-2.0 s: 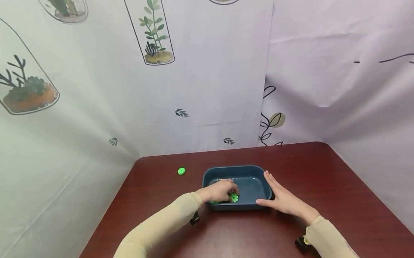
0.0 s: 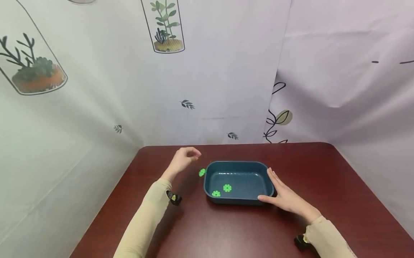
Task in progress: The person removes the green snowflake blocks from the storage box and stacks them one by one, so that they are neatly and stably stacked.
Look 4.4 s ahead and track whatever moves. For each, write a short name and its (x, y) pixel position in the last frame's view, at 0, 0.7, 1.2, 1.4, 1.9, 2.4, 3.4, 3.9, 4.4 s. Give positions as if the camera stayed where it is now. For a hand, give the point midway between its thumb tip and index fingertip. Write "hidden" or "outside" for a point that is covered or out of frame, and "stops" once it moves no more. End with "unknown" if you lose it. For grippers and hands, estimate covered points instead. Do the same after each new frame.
green snowflake block: (202, 172) (203, 178) (203, 179) (203, 179) (198, 173) (185, 157) (186, 160) stops
left hand: (195, 157) (199, 177) (201, 181) (200, 181) (193, 172) (178, 157) (178, 160) (181, 147) (202, 135)

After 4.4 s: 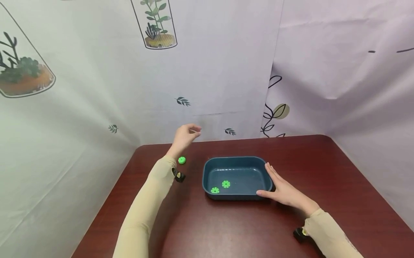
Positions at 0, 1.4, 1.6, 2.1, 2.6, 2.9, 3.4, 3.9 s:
green snowflake block: (226, 184) hidden hidden (227, 185) (228, 187) (228, 188) (229, 175) (217, 151)
left hand: (198, 132) (234, 187) (233, 187) (226, 188) (227, 191) (228, 188) (228, 173) (213, 151)

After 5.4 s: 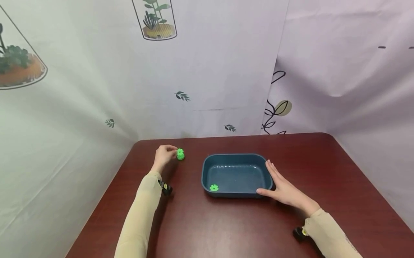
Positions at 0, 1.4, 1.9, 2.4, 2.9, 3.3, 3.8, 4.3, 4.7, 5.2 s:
left hand: (172, 151) (170, 154) (170, 145) (187, 137) (212, 159) (221, 179) (222, 190) (216, 187) (213, 190) (213, 191)

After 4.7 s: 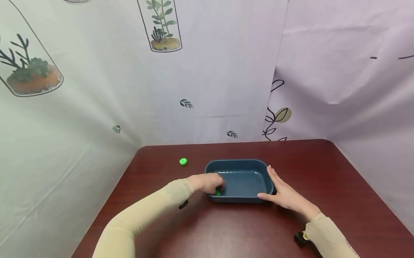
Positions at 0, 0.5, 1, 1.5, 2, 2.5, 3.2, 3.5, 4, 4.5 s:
green snowflake block: (217, 193) (217, 193) (218, 192) (219, 188) (213, 164) (187, 148) (182, 157) (182, 159) stops
left hand: (216, 193) (215, 194) (215, 195) (219, 188) (210, 163) (181, 147) (175, 157) (176, 159) stops

